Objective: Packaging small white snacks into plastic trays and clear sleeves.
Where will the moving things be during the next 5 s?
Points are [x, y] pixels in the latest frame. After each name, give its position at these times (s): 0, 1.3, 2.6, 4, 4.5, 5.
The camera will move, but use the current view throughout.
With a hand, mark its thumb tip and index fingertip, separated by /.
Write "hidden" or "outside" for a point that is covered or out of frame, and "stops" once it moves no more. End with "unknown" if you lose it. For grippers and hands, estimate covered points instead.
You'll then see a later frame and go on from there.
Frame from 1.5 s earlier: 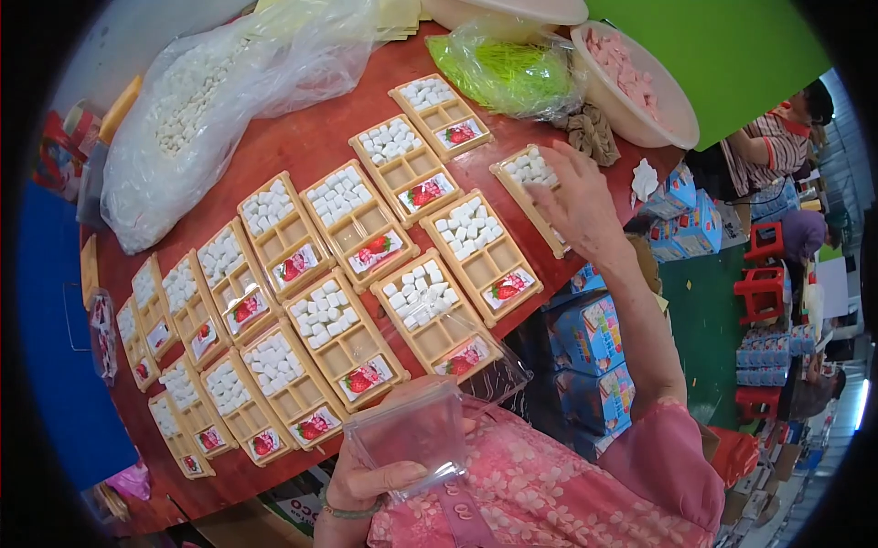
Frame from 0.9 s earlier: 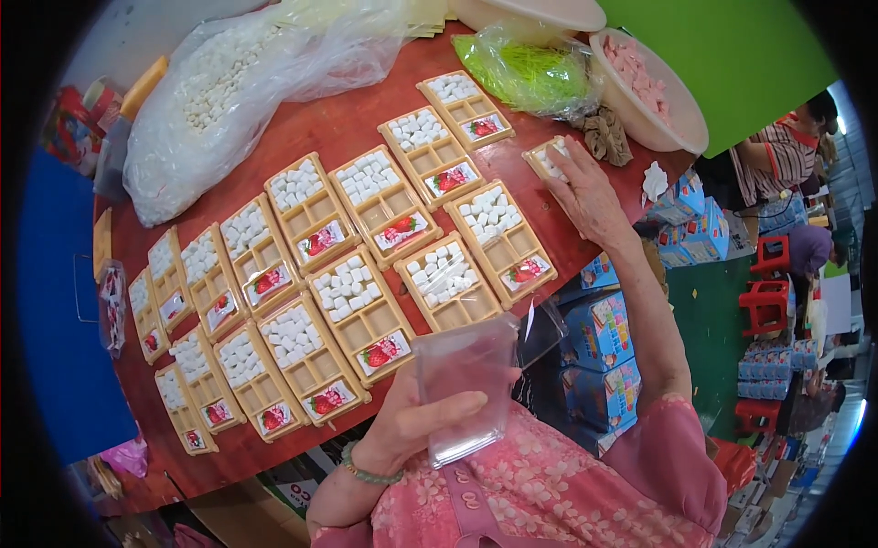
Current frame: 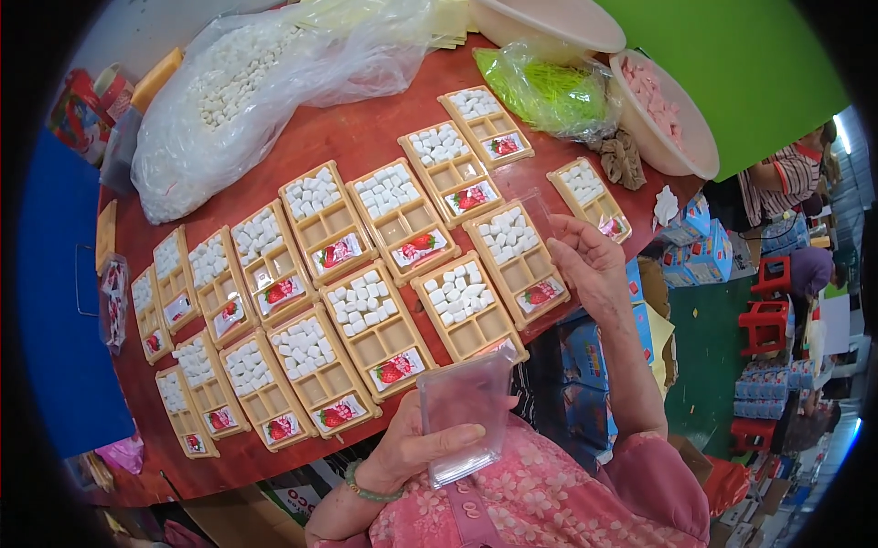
stack of clear plastic lids: [466, 415] [481, 414] [436, 405] [443, 408] [436, 416] [484, 438]
beige tray of white snacks: [519, 262] [521, 264] [540, 242] stops
clear plastic lid: hidden hidden hidden hidden [496, 398] [550, 465]
left hand: [480, 437]/[493, 367] [493, 442]/[511, 369] [411, 416]/[444, 328] [487, 447]/[419, 340] [479, 434]/[426, 344] [518, 484]/[477, 379]
right hand: [553, 245]/[550, 219] [549, 246]/[549, 225] [494, 398]/[496, 358] [480, 448]/[473, 436] [510, 404]/[503, 390] [521, 488]/[498, 460]

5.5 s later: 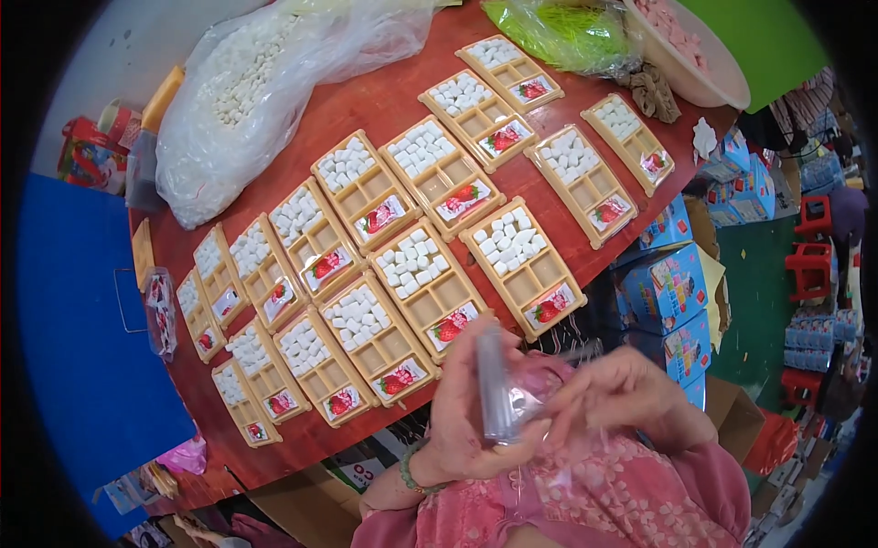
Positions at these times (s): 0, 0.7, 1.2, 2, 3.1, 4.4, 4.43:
stack of clear plastic lids: [499, 386] [496, 400] [494, 380] [513, 386] [534, 358] [398, 396] [396, 399]
beige tray of white snacks: [523, 267] [523, 267] [523, 267] [528, 267] [534, 220] [546, 225] [546, 225]
clear plastic lid: [565, 411] [561, 326] [543, 289] [531, 267] [535, 219] [546, 225] [546, 225]
left hand: [539, 430]/[486, 317] [497, 461]/[532, 362] [507, 426]/[516, 326] [536, 431]/[520, 328] [557, 404]/[538, 312] [405, 438]/[373, 330] [403, 446]/[369, 336]
right hand: [595, 421]/[555, 409] [555, 326]/[557, 317] [563, 255]/[558, 232] [552, 238]/[552, 217] [533, 249]/[538, 203] [451, 453]/[449, 439] [450, 454]/[448, 442]

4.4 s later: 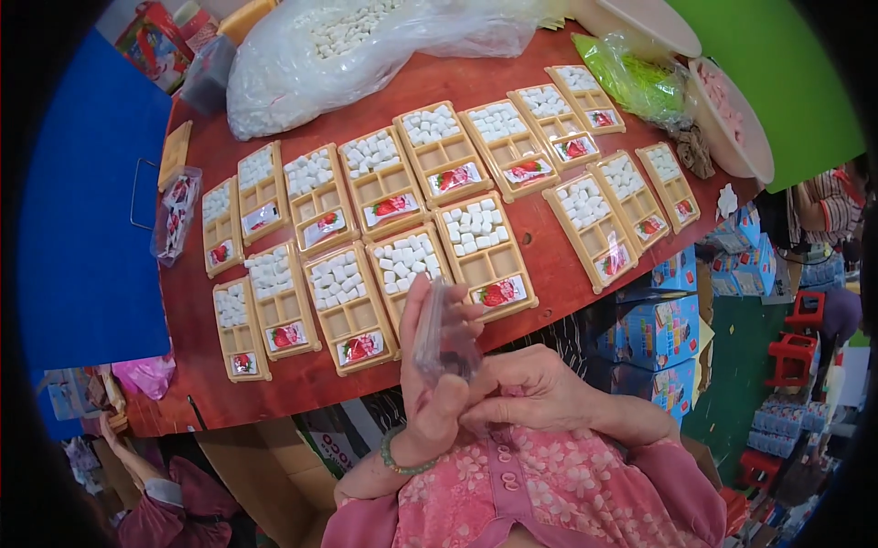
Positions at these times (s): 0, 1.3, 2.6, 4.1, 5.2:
stack of clear plastic lids: [446, 340] [460, 359] [388, 351] [391, 358] [344, 378]
beige tray of white snacks: [484, 256] [484, 256] [489, 255] [514, 250] [514, 250]
clear plastic lid: hidden hidden [493, 256] [515, 250] [515, 250]
left hand: [455, 382]/[422, 279] [497, 381]/[435, 284] [416, 368]/[374, 278] [402, 346]/[369, 279] [354, 384]/[332, 306]
right hand: [472, 418]/[471, 405] [499, 399]/[507, 393] [528, 244]/[526, 219] [470, 347]/[459, 301] [450, 287]/[453, 247]

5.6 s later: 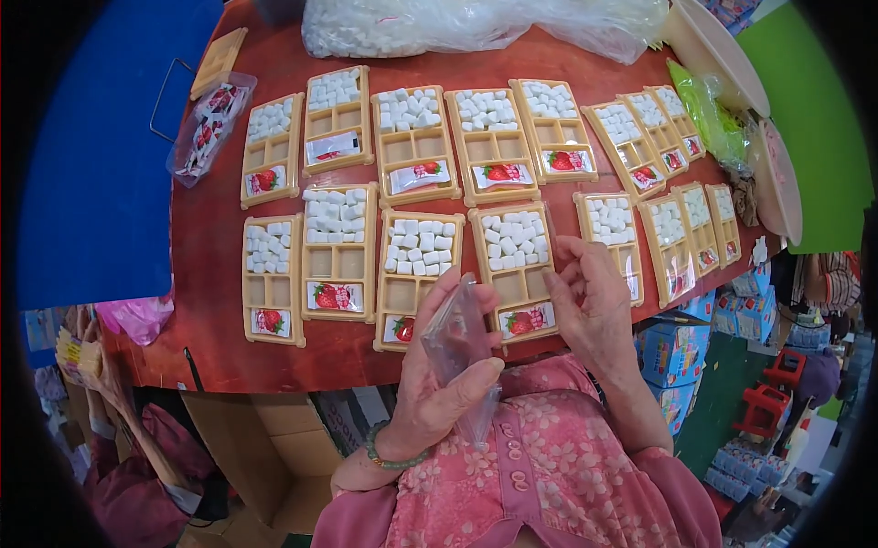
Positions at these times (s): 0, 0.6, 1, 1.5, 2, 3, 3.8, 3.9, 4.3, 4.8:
stack of clear plastic lids: [462, 356] [468, 356] [476, 371] [497, 412] [499, 372] [516, 369] [537, 368] [536, 369] [545, 365] [521, 374]
beige tray of white snacks: [519, 271] [519, 270] [547, 268] [564, 256] [562, 263] stops
clear plastic lid: [519, 271] [518, 270] [547, 268] [564, 256] [562, 263] stops
left hand: [494, 367]/[454, 272] [503, 358]/[463, 268] [462, 365]/[469, 280] [492, 433]/[506, 339] [527, 430]/[477, 299] [546, 431]/[507, 310] [559, 419]/[522, 310] [559, 419]/[523, 310] [568, 422]/[523, 312] [550, 421]/[500, 323]
right hand: [554, 277]/[560, 242] [523, 300]/[507, 257] [535, 297]/[522, 251] [560, 271]/[549, 235] [535, 392]/[529, 379] [544, 411]/[534, 411] [558, 395]/[545, 394] [558, 396]/[546, 394] [562, 407]/[555, 400] [576, 396]/[571, 387]

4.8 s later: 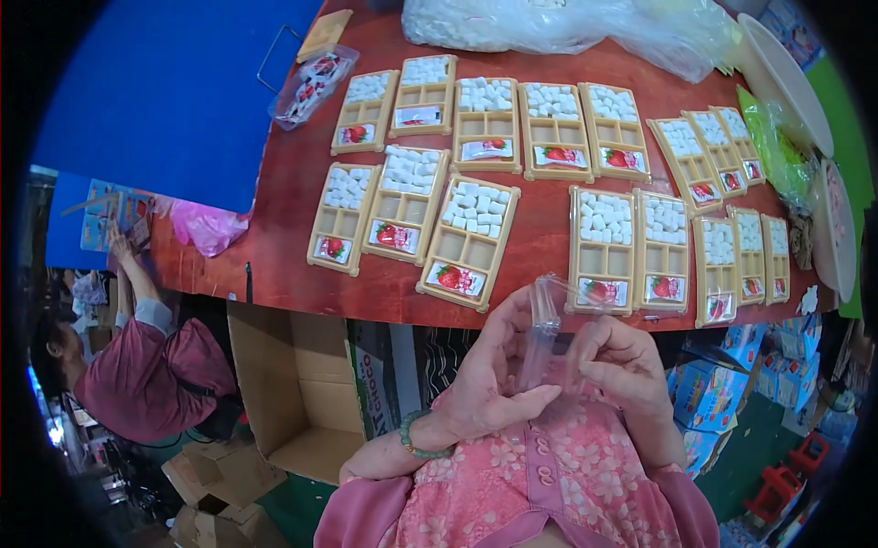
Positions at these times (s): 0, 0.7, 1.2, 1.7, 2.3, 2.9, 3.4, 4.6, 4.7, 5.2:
stack of clear plastic lids: [539, 340] [407, 312] [389, 305] [361, 296] [384, 339] [418, 425] [475, 417] [360, 390] [367, 392] [387, 397]
clear plastic lid: [573, 349] [477, 260] [473, 244] [461, 271] [456, 344] [572, 314] [528, 334] [478, 242] stops
clear plastic lid: hidden hidden hidden hidden hidden hidden [484, 335] [397, 307] [405, 306] [422, 315]
left hand: [555, 394]/[531, 289] [431, 349]/[387, 264] [411, 346]/[396, 253] [378, 338]/[378, 246] [380, 359]/[407, 271] [372, 359]/[500, 362] [501, 351]/[528, 334] [385, 324]/[408, 278] [391, 328]/[413, 280] [415, 336]/[427, 287]
right hand: [585, 372]/[582, 362] [506, 249]/[522, 193] [498, 238]/[522, 183] [501, 261]/[502, 249] [505, 349]/[508, 345] [607, 336]/[610, 342] [558, 384]/[573, 371] [504, 241]/[520, 188] stops

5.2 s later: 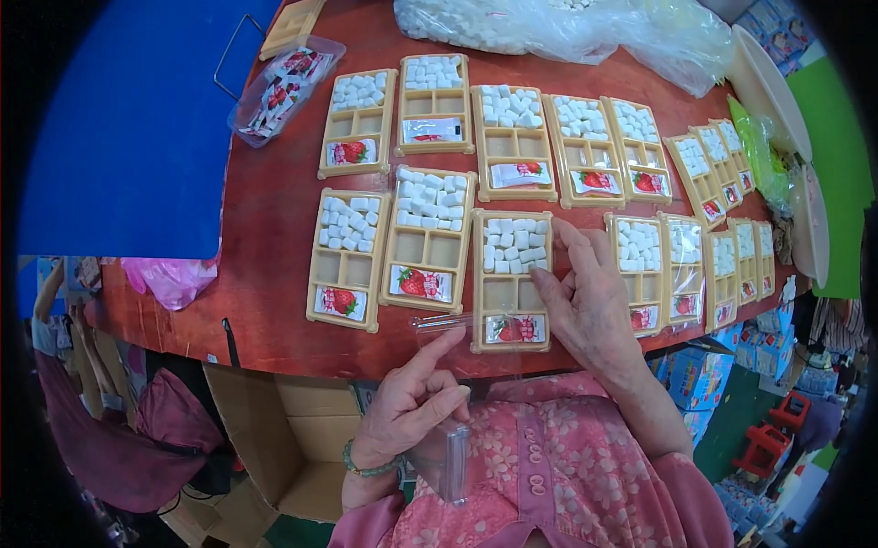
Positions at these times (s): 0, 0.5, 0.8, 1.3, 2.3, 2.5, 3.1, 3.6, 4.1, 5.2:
stack of clear plastic lids: [442, 462] [404, 476] [419, 465] [426, 460] [407, 418] [415, 419] [421, 401] [419, 384] [417, 378] [433, 410]
beige tray of white snacks: [513, 279] [511, 281] [539, 276] [564, 281] stops
beige tray of white snacks: [428, 238] [428, 238] [428, 238] [428, 238] [428, 238] [426, 239] [423, 237] [425, 235] [421, 237] [452, 279]
clear plastic lid: [513, 282] [511, 281] [539, 276] [564, 281] stops
clear plastic lid: [460, 367] [415, 381] [441, 362] [448, 354] [430, 238] [430, 240] [427, 238] [426, 235] [421, 237] [452, 279]
left hand: [460, 393]/[456, 332] [411, 412]/[423, 354] [429, 393]/[438, 343] [440, 383]/[448, 335] [391, 338]/[386, 294] [403, 341]/[394, 297] [426, 339]/[380, 287] [436, 325]/[385, 275] [436, 322]/[389, 272] [470, 360]/[424, 316]
right hand: [545, 274]/[558, 221] [485, 333]/[471, 266] [515, 321]/[508, 252] [517, 343]/[505, 278] [465, 213]/[474, 171] [471, 216]/[481, 176] [473, 224]/[480, 180] [469, 222]/[476, 177] [441, 204]/[418, 162] [462, 254]/[454, 212]

